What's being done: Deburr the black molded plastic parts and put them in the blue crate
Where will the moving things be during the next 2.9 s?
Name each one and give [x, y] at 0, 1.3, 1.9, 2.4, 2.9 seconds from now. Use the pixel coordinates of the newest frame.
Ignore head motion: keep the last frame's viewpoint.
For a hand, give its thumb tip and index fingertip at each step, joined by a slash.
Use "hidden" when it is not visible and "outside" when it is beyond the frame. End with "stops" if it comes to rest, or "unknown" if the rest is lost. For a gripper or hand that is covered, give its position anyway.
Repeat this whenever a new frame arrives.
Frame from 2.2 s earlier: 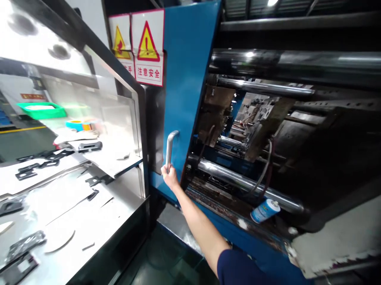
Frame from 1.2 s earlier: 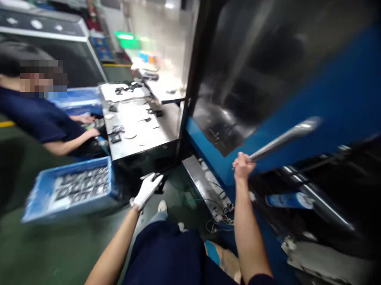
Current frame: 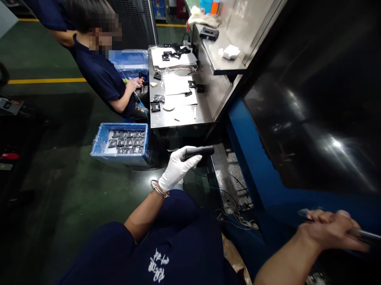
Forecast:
blue sliding machine door with window and metal handle: hidden hidden hidden [337, 119] [350, 119]
black molded plastic part: [199, 151] [181, 145] [190, 145] [232, 142] [243, 153]
left hand: [201, 157]/[199, 152] [168, 143]/[171, 139] [171, 138]/[176, 134] [207, 130]/[218, 126] [223, 141]/[231, 139]

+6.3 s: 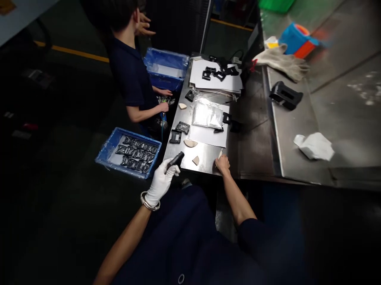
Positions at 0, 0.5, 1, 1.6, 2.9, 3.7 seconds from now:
black molded plastic part: [176, 162] [177, 150] [180, 152] [177, 158] [176, 161] [179, 166]
slim metal deburring knife: [220, 157] [212, 160] [196, 168] [190, 175] [201, 170] [210, 167]
left hand: [175, 165]/[176, 162] [176, 158]/[179, 153] [180, 163]/[180, 155] [178, 168]/[178, 162] [179, 174]/[178, 168] [178, 178]/[178, 173]

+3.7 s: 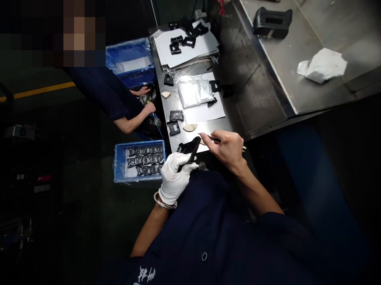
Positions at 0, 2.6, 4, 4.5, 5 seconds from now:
black molded plastic part: [189, 151] [198, 164] [193, 160] [181, 159] [183, 155]
slim metal deburring knife: [219, 141] [211, 158] [214, 154] [211, 150] [207, 154]
left hand: [194, 162]/[192, 158] [212, 181]/[194, 145] [204, 166]/[193, 146] [176, 145]/[176, 141] [174, 143]/[179, 148]
right hand: [202, 134]/[211, 141] [197, 149]/[209, 157] [200, 150]/[207, 155] [204, 152]/[203, 156] [195, 158]/[192, 152]

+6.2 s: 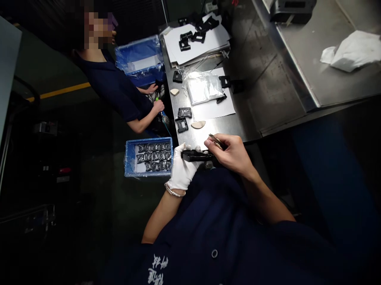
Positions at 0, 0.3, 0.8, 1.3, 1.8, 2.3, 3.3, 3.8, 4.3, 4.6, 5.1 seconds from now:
black molded plastic part: [197, 156] [194, 155] [192, 152] [194, 151] [192, 148] [194, 149] [195, 150] stops
slim metal deburring knife: [218, 142] [208, 153] [216, 145] [221, 148] [222, 146] [221, 150] [222, 149] [224, 147] [228, 147] stops
left hand: [186, 143]/[189, 148] [186, 144]/[191, 146] [185, 144]/[187, 144] [198, 153]/[191, 153] [198, 152]/[190, 152] [200, 153]/[191, 152] [201, 154]/[192, 155] stops
right hand: [205, 144]/[208, 151] [198, 157]/[197, 158] [204, 151]/[202, 148] [210, 148]/[208, 145] [212, 145]/[209, 143] [205, 148]/[211, 147] [206, 149]/[211, 149] [208, 148]/[213, 149] [209, 149]/[215, 148] stops

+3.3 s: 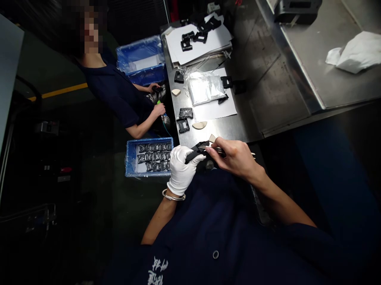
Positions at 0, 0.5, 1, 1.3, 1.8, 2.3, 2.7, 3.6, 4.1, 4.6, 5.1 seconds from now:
left hand: [204, 156]/[194, 157] [205, 157]/[195, 157] [206, 158]/[196, 158] [206, 158]/[195, 157] [205, 157]/[195, 158] [206, 158]/[196, 158] [208, 156]/[196, 159] [187, 149]/[193, 158] [205, 155]/[203, 155] stops
right hand: [208, 150]/[213, 150] [210, 150]/[215, 151] [212, 151]/[218, 150] [212, 151]/[217, 150] [212, 154]/[218, 153] [213, 151]/[215, 146] [209, 153]/[211, 154] [210, 159]/[211, 160] [210, 157]/[212, 159] [208, 153]/[211, 159] [208, 153]/[210, 160]

